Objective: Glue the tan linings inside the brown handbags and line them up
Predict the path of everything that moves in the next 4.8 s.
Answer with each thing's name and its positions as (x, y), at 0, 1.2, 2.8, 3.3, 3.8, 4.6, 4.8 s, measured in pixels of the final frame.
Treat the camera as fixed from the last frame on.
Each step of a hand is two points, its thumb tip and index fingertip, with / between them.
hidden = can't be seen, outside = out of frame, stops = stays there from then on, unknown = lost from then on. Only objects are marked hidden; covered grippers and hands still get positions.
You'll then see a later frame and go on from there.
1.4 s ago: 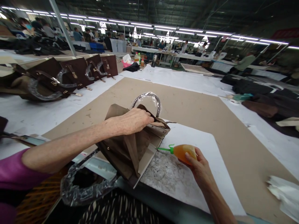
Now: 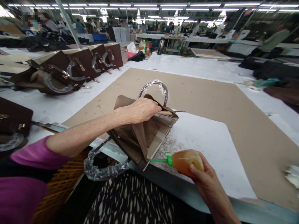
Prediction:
brown handbag with tan lining: (140, 132) (142, 132) (158, 115) (162, 116) (164, 126) (157, 124) (156, 126)
glue bottle with green nozzle: (186, 162) (188, 181) hidden hidden outside (212, 86) (208, 87)
left hand: (151, 111)/(154, 114) (152, 111)/(155, 114) (169, 146)/(169, 145) (198, 128)/(193, 119) (172, 115)/(168, 116) (148, 102)/(139, 93) (152, 101)/(142, 98)
right hand: (190, 163)/(188, 152) (192, 183)/(191, 168) unknown

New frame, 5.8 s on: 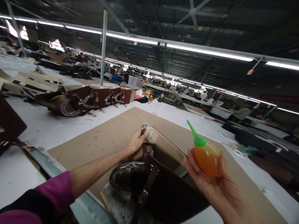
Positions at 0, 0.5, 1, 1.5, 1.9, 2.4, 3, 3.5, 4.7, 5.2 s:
brown handbag with tan lining: (156, 177) (144, 176) (145, 182) (146, 182) (147, 185) (147, 188) (148, 193) (149, 189) (151, 189) (154, 189)
glue bottle with green nozzle: (208, 158) (247, 206) outside (267, 217) outside outside outside outside outside outside
left hand: (147, 135)/(148, 133) (170, 129)/(170, 130) (176, 153)/(178, 154) (178, 157)/(179, 158) (177, 159)/(179, 161) (178, 159)/(179, 161) (179, 161)/(180, 163) (178, 162)/(180, 165) (180, 166)/(182, 169) (182, 168)/(182, 170)
right hand: (218, 152)/(205, 149) (264, 202)/(239, 182) outside/(291, 210) outside/(284, 209) outside/(283, 213) outside/(276, 216) outside/(267, 220) outside outside outside

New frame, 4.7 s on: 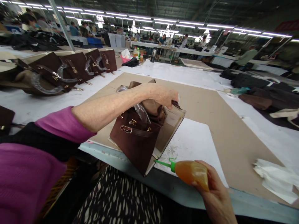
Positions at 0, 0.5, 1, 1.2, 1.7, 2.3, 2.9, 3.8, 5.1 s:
brown handbag with tan lining: (145, 129) (146, 128) (143, 100) (132, 107) (122, 122) (121, 127) (123, 125) (122, 125) (125, 127)
glue bottle with green nozzle: (191, 174) (183, 183) (198, 153) (194, 145) (181, 135) (179, 139) (181, 139) (181, 146) (180, 159)
left hand: (169, 108)/(171, 110) (169, 108)/(170, 110) (158, 91)/(163, 90) (155, 105)/(161, 103) (144, 120)/(151, 116) (138, 130)/(147, 123) (140, 128)/(148, 122) (143, 126)/(148, 121) (144, 127)/(149, 122)
right hand: (192, 178)/(197, 163) (186, 188)/(190, 172) (204, 153)/(202, 147) (198, 144)/(197, 140) (181, 136)/(186, 131) (181, 137)/(183, 133) (183, 136)/(183, 134) (184, 144)/(181, 139) (185, 156)/(180, 150)

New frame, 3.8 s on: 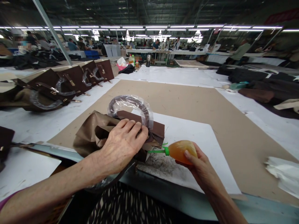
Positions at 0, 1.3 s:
glue bottle with green nozzle: (182, 152) (183, 167)
right hand: (185, 150)/(181, 144) (187, 164)/(182, 156)

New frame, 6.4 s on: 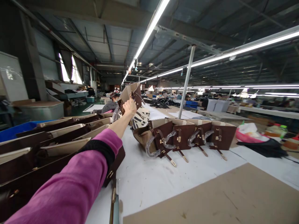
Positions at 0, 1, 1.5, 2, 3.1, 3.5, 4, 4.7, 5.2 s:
brown handbag with tan lining: (130, 100) (132, 133) (136, 135) hidden hidden hidden hidden hidden hidden
left hand: (133, 103)/(132, 103) (141, 128)/(137, 128) (145, 135)/(140, 127) unknown

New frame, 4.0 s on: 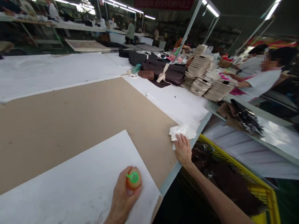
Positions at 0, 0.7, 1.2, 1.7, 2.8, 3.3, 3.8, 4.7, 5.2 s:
glue bottle with green nozzle: (134, 180) (135, 184) (143, 186) (143, 184) (170, 222) outside outside outside outside
white wiping cloth: (182, 133) (179, 136) (154, 161) (155, 166) hidden hidden (182, 162) (189, 218) outside
left hand: (137, 184)/(131, 169) (145, 190)/(135, 173) (149, 180)/(142, 178) (151, 181)/(146, 180) outside outside outside/(128, 222) outside outside
right hand: (176, 141)/(177, 136) (178, 147)/(175, 142) (169, 172)/(156, 158) (163, 174)/(153, 157) unknown

